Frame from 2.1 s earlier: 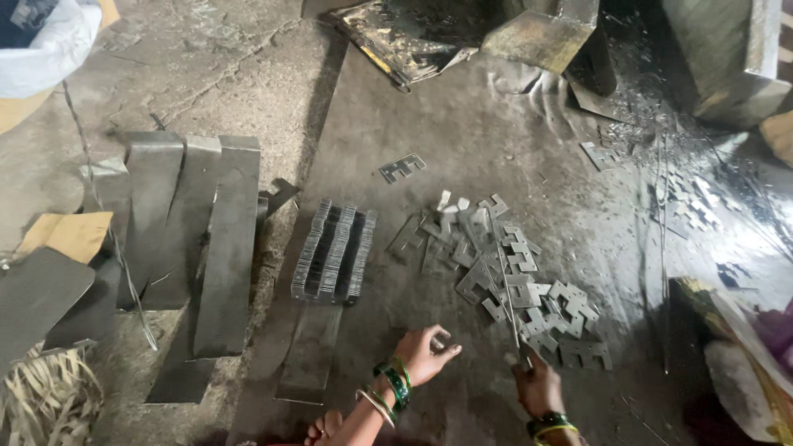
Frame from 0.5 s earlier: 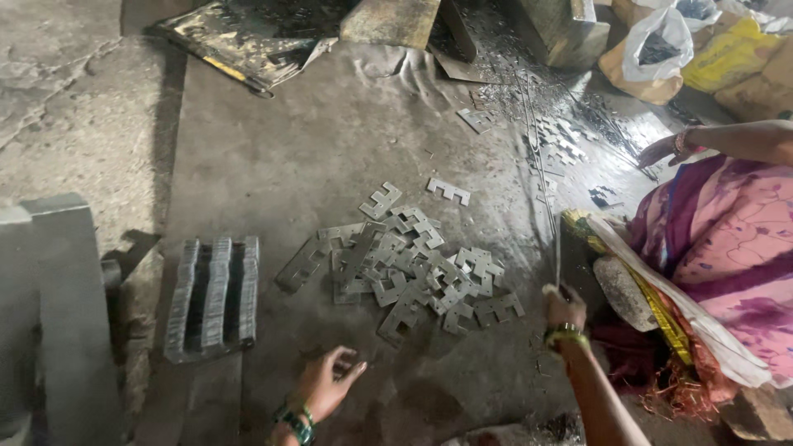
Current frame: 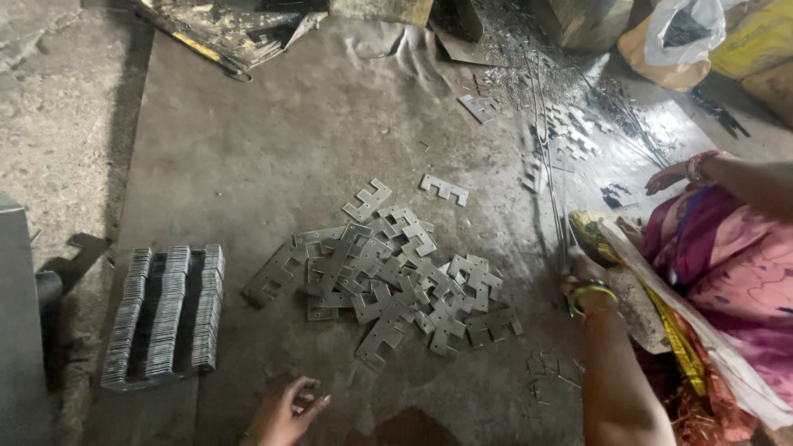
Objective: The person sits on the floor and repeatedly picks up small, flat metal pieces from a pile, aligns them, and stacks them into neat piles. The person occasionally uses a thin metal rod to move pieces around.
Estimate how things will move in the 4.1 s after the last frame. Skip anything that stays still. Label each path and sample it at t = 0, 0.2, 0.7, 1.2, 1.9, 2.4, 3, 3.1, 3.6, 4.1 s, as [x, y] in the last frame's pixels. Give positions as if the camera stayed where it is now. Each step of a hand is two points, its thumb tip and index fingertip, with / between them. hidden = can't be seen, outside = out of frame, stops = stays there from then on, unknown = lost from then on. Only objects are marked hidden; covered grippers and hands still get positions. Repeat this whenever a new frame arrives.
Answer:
thin bent metal rod: [559, 208] [562, 209] [505, 169] [488, 304] [631, 374] [616, 431] [620, 416] [626, 412] [633, 341] [573, 336]
left hand: [323, 402]/[312, 381] [326, 404]/[314, 385] [327, 411]/[316, 392] [349, 395]/[335, 376] [367, 395]/[353, 373] [369, 390]/[355, 370] [368, 390]/[353, 367] [368, 389]/[352, 366] [365, 393]/[350, 371] [366, 395]/[351, 372]
right hand: [572, 251]/[576, 253] [566, 255]/[571, 256] [513, 206]/[522, 203] [517, 398]/[513, 365] outside/[660, 435] outside outside outside [668, 433]/[680, 402] [613, 445]/[619, 407]

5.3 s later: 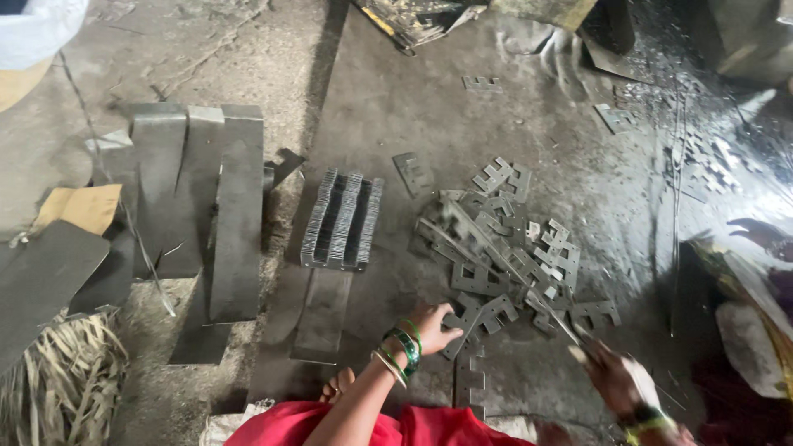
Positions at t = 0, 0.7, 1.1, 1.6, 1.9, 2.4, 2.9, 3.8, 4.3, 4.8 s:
thin bent metal rod: [533, 295] [499, 240] [571, 287] [453, 182] [465, 188] [487, 200] [441, 197] [500, 144] [509, 111] [553, 270]
dark E-shaped metal plate: [411, 173] [437, 172] hidden hidden hidden hidden hidden hidden hidden hidden
E-shaped metal plate: [482, 84] [482, 84] [482, 84] [482, 84] [482, 84] [482, 84] [482, 84] [482, 84] [493, 97] hidden
left hand: [461, 333]/[450, 311] [447, 334]/[445, 319] [458, 339]/[451, 319] [455, 345]/[444, 326] [453, 349]/[444, 326] [457, 345]/[450, 327] [459, 345]/[445, 329] [452, 353]/[446, 332] [439, 348]/[438, 332] [457, 339]/[447, 317]
right hand: [581, 362]/[584, 333] [518, 282]/[517, 267] [576, 384]/[586, 358] [473, 229]/[482, 208] [411, 147]/[417, 135] [520, 286]/[529, 262] [505, 263]/[504, 241] [493, 191]/[509, 180] [523, 165]/[527, 165] [589, 400]/[593, 371]

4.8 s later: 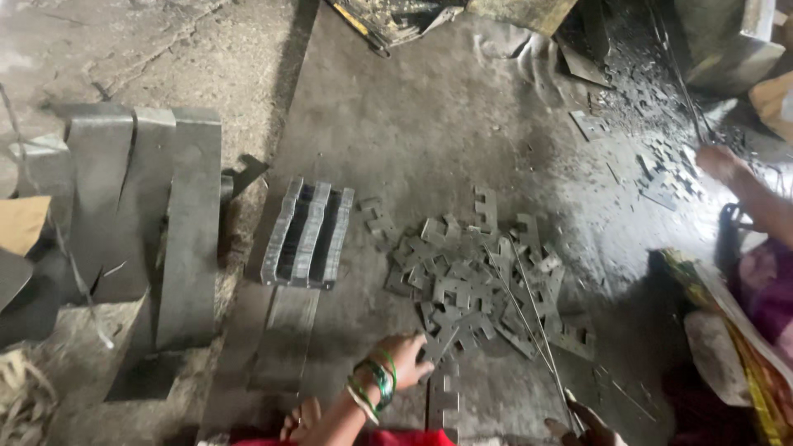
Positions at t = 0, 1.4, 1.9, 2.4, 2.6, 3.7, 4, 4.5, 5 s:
thin bent metal rod: [533, 316] [707, 401] [673, 418] stops
bunch of E-shaped metal plates: hidden hidden hidden hidden hidden [397, 331] [414, 342] [414, 338] [408, 351]
left hand: [432, 367]/[422, 342] [438, 396]/[427, 368] [428, 356]/[420, 350] [433, 350]/[421, 342] [434, 349]/[421, 342] [397, 320]/[393, 308] [397, 310]/[389, 301] [414, 321]/[411, 307] [410, 316]/[418, 321]
right hand: [566, 423]/[568, 391] [664, 441]/[687, 432] [615, 379]/[608, 360] [498, 394]/[505, 375] [446, 412]/[470, 394] [456, 357]/[446, 340] [467, 315]/[462, 287] [483, 330]/[473, 299] [485, 346]/[483, 316]

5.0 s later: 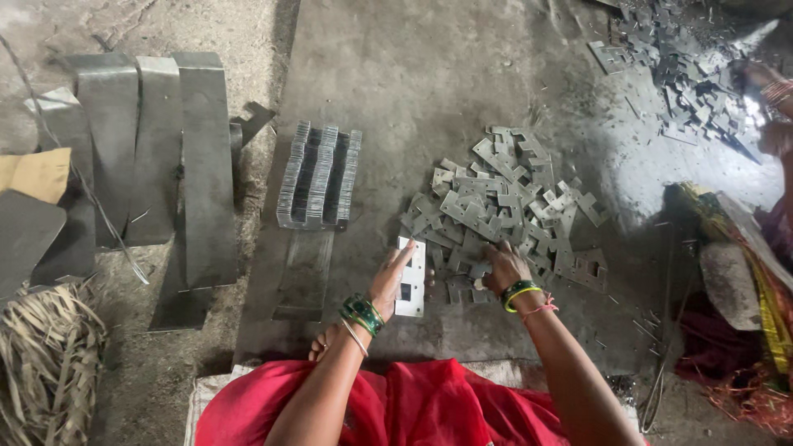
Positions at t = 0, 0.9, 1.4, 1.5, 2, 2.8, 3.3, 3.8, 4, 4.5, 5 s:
bunch of E-shaped metal plates: [410, 278] [416, 274] [413, 265] [409, 268] [406, 265] [408, 270] [416, 277] [402, 268] [401, 268] [391, 260] [384, 254]
left hand: [411, 244]/[419, 250] [420, 274]/[409, 251] [410, 262]/[404, 246] [409, 264]/[409, 250] [408, 258]/[407, 250] [411, 256]/[412, 248] [412, 247]/[428, 259] [396, 238]/[413, 249] [380, 237]/[407, 240] [391, 247]/[392, 240] [368, 230]/[389, 235]
right hand: [488, 277]/[486, 249] [467, 269]/[491, 262] [482, 245]/[482, 224] [469, 237]/[470, 208] [470, 265]/[473, 246] [488, 278]/[492, 254] [510, 304]/[488, 277] [513, 308]/[507, 294] [520, 268]/[513, 259] [426, 224]/[401, 200] [443, 201]/[434, 182]

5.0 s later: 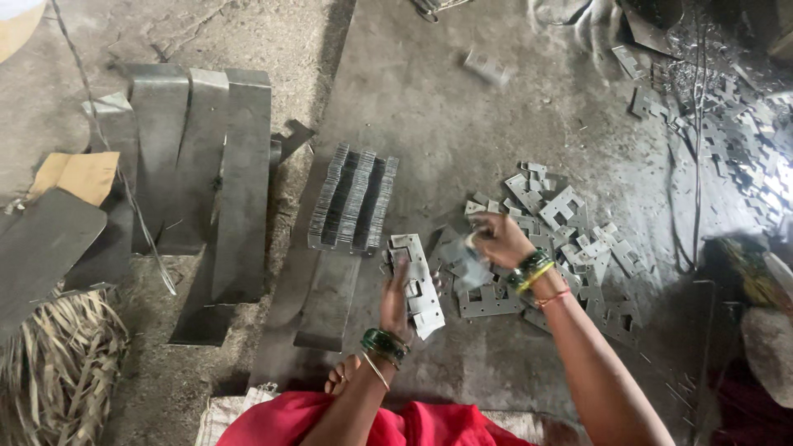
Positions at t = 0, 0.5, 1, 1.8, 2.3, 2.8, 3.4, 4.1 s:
bunch of E-shaped metal plates: [416, 285] [430, 301] [433, 299] [432, 298] [437, 306] [437, 306] [440, 306] [433, 293]
left hand: [403, 260]/[422, 265] [410, 273]/[416, 262] [414, 267]/[420, 253] [418, 268]/[423, 258] [406, 259]/[438, 271] [403, 260]/[441, 273] [437, 281]/[443, 270] [438, 274]/[439, 273]
right hand: [477, 234]/[468, 213] [496, 267]/[496, 245] [499, 283]/[495, 266] [508, 296]/[509, 272] [519, 299]/[517, 272] [520, 300]/[522, 272] [530, 288]/[524, 267] [499, 283]/[502, 273]

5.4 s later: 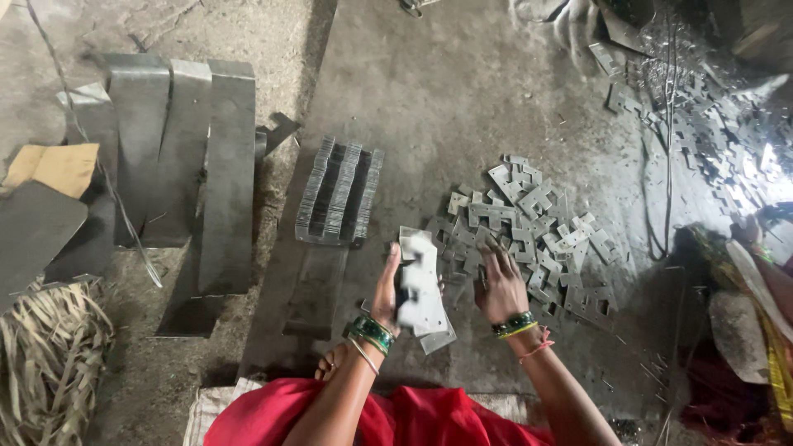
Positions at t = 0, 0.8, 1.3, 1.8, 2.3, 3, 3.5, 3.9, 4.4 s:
bunch of E-shaped metal plates: [421, 287] [412, 274] [413, 280] [411, 283] [429, 298] [431, 299] [447, 354] [442, 330] [452, 325]
left hand: [395, 250]/[407, 240] [400, 253]/[411, 240] [395, 246]/[418, 251] [387, 245]/[416, 255] [428, 272]/[436, 275] [447, 315]/[434, 298] [432, 372]/[436, 350] [412, 277]/[411, 290] [413, 276]/[432, 271]
right hand: [480, 277]/[483, 248] [482, 228]/[467, 221] [429, 343]/[427, 343] [493, 362]/[491, 340] [501, 366]/[492, 331] [500, 334]/[496, 302] [441, 380]/[452, 335] [451, 351]/[474, 330] [464, 362]/[497, 307]

